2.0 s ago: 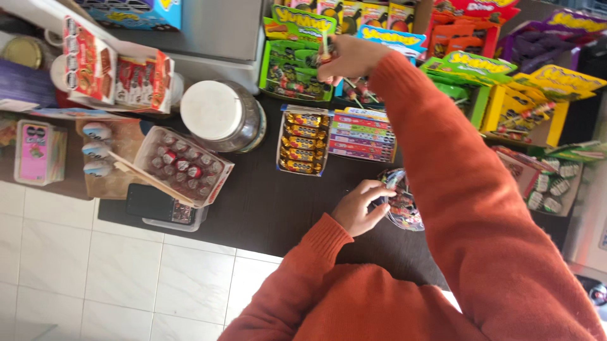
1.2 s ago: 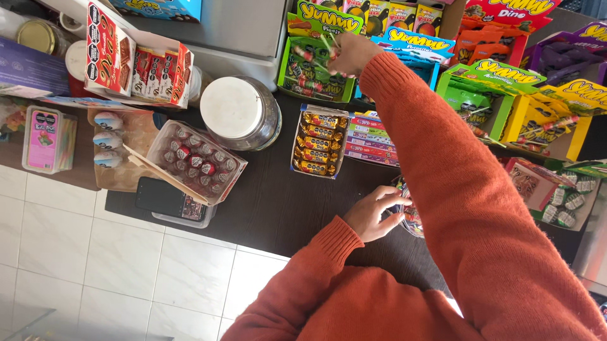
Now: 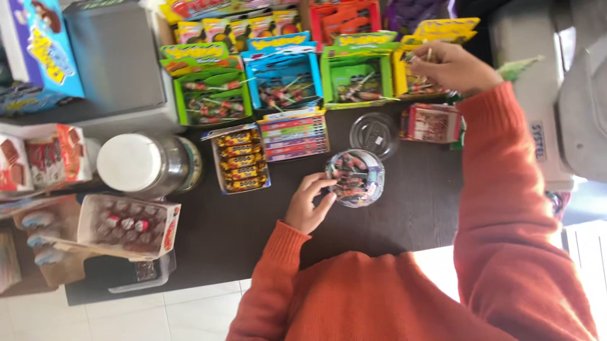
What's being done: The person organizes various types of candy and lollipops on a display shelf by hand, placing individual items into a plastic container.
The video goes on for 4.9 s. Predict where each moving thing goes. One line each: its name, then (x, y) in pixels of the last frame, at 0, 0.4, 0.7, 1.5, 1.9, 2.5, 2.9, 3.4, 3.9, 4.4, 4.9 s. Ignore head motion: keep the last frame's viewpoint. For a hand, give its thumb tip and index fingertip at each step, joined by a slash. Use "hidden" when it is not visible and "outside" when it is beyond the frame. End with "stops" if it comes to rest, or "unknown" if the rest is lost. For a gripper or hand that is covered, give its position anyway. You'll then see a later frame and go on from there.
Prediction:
bunch of wrapped lollipops: (420, 60) (419, 60) (419, 75) stops
bunch of wrapped lollipops: hidden hidden hidden hidden hidden hidden (349, 184) (354, 183) (347, 182) (269, 169) (249, 164)
left hand: (333, 195)/(336, 183) (335, 195)/(336, 184) (334, 195)/(335, 184) (335, 198)/(334, 193) (337, 198)/(335, 193) (338, 199)/(335, 195) (339, 199)/(340, 195) (340, 194)/(339, 191) (338, 205)/(333, 194) (252, 180)/(251, 169) (234, 176)/(229, 166)
right hand: (408, 65)/(412, 68) (416, 71)/(411, 66) (441, 58)/(421, 55) (326, 189)/(341, 159) (334, 198)/(327, 164) (334, 194)/(327, 174) (343, 187)/(337, 167) (340, 200)/(342, 194) (356, 200)/(358, 198) (262, 188)/(268, 183) (242, 168)/(251, 170)

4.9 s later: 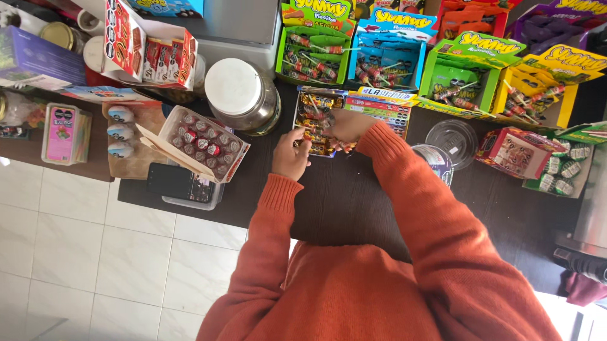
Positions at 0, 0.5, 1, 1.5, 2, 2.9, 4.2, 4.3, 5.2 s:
clear plastic lollipop tub: (432, 168) (432, 168) (432, 168) (432, 168) (417, 176) (420, 185) (415, 192) stops
bunch of wrapped lollipops: (327, 131) (315, 126) stops
handful of red and green lollipops: hidden hidden hidden hidden hidden hidden (432, 158) (429, 154) (499, 84)
left hand: (307, 138)/(303, 127) (303, 146)/(302, 134) (307, 151)/(305, 142) (396, 202)/(399, 181) (399, 198)/(391, 190) (402, 205)/(400, 197) (430, 150)/(416, 131) (423, 131)/(418, 127) (435, 38)/(428, 50)
right hand: (322, 131)/(329, 137) (324, 115)/(325, 105) (346, 129)/(346, 117) (409, 177)/(403, 165) (388, 195)/(390, 180) (398, 210)/(401, 198) (424, 158)/(412, 132) (417, 146)/(410, 124) (484, 64)/(483, 77)

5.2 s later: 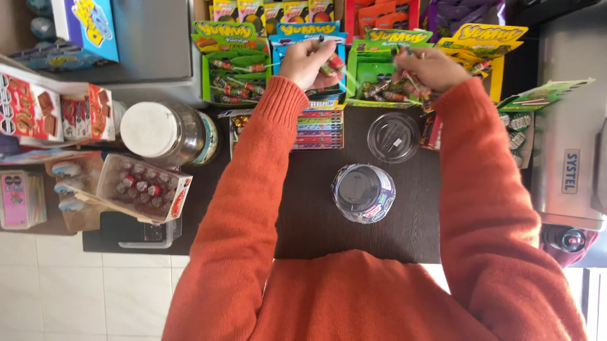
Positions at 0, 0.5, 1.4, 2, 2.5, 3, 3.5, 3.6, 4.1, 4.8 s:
handful of red and green lollipops: (414, 76) (417, 81) (427, 102) (491, 107) (499, 97) (427, 105) (379, 87) (374, 87) (391, 83) (382, 77)
small bunch of red and green lollipops: (332, 66) (313, 67) (302, 75) (329, 61) (365, 61) (331, 71) (261, 64) (286, 66) (306, 81) (306, 81)
left hand: (334, 45)/(333, 57) (318, 61)/(312, 58) (301, 57)/(293, 46) (339, 73)/(334, 43) (378, 66)/(367, 50) (332, 80)/(330, 75) (262, 76)/(264, 76) (283, 76)/(286, 77) (308, 78)/(307, 66) (332, 192)/(336, 175)
right hand: (394, 58)/(397, 71) (404, 67)/(402, 66) (418, 80)/(412, 88) (501, 80)/(488, 84) (523, 49)/(507, 53) (417, 91)/(410, 80) (386, 60)/(366, 76) (392, 55)/(369, 75) (426, 52)/(401, 69) (381, 169)/(382, 159)

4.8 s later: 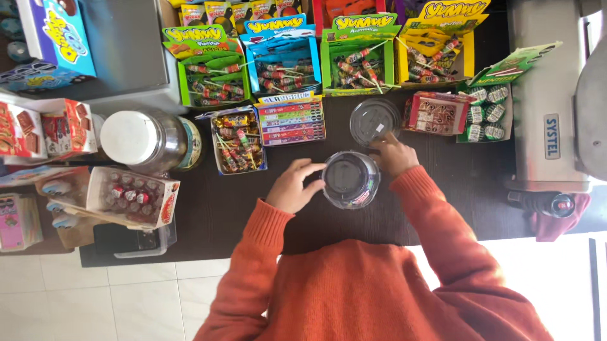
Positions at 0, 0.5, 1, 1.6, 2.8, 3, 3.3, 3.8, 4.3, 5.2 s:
clear plastic lollipop tub: (351, 180) (363, 177) (373, 129) (380, 125) stops
clear round plastic lid: (376, 122) (391, 127) (374, 124) stops
small red cardboard candy box: (437, 114) (437, 114) (437, 114) (441, 116) (423, 148) (441, 141) (450, 89) (377, 37) (361, 49) (282, 57)
left hand: (322, 184)/(324, 166) (351, 204)/(346, 188) (356, 153)/(347, 137) (353, 163)/(337, 135) (399, 137)/(421, 142) (419, 132)/(436, 136) (423, 82)/(429, 78) (377, 44)/(318, 32) (377, 51)/(317, 51) (295, 50)/(247, 69)
right hand: (370, 157)/(370, 147) (392, 160)/(393, 157) (392, 152)/(388, 151) (421, 145)/(427, 133) (448, 162)/(436, 165) (466, 153)/(448, 148) (459, 109)/(477, 68) (426, 38)/(385, 47) (372, 58)/(367, 55) (302, 52)/(299, 64)

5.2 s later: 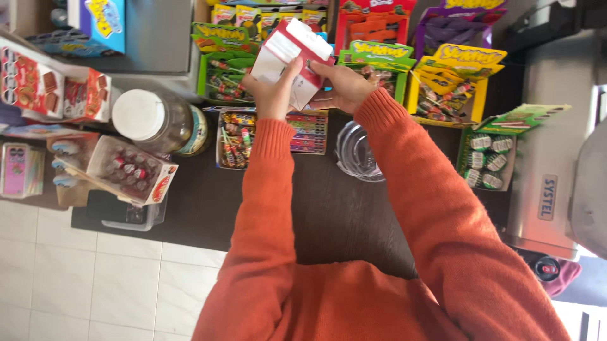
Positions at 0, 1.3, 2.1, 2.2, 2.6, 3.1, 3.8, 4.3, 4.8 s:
clear plastic lollipop tub: (360, 152) (360, 152) (360, 152) (360, 152) (372, 147) (371, 149) (341, 176) stops
clear round plastic lid: (362, 150) (362, 150) (369, 136) (371, 137) (368, 140) (304, 192) (285, 183) (279, 182) (279, 182)
small red cardboard candy box: (291, 64) (462, 102) (431, 172) (433, 169) stops
left hand: (300, 59)/(256, 69) (375, 132)/(346, 81) (363, 166)/(367, 141) (366, 166)/(367, 140) (360, 162)/(365, 151) (296, 205)/(308, 195) (298, 195)/(301, 175) (325, 171)/(325, 162) (333, 155)/(334, 151)
right hand: (310, 63)/(306, 74) (458, 143)/(459, 150) (396, 175)/(415, 155) (395, 172)/(416, 151) (404, 160)/(410, 150) (392, 161)/(399, 144) (363, 179)/(371, 169) (385, 134)/(388, 131) (388, 112)/(394, 105)

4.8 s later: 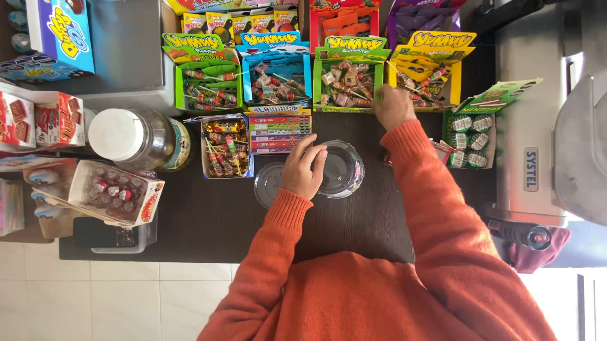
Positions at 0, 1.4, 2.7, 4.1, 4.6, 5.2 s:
clear plastic lollipop tub: (338, 170) (337, 168) (345, 164) (347, 151) stops
small wrapped candy: hidden hidden hidden (339, 94) (344, 94) (340, 142)
left hand: (323, 151)/(324, 146) (321, 161)/(319, 141) (323, 165)/(320, 149) (324, 151)/(318, 141) stops
right hand: (372, 103)/(377, 95) (339, 151)/(338, 149) (338, 153)/(343, 163) (340, 99)/(336, 88) (340, 95)/(340, 87) (329, 151)/(336, 143)

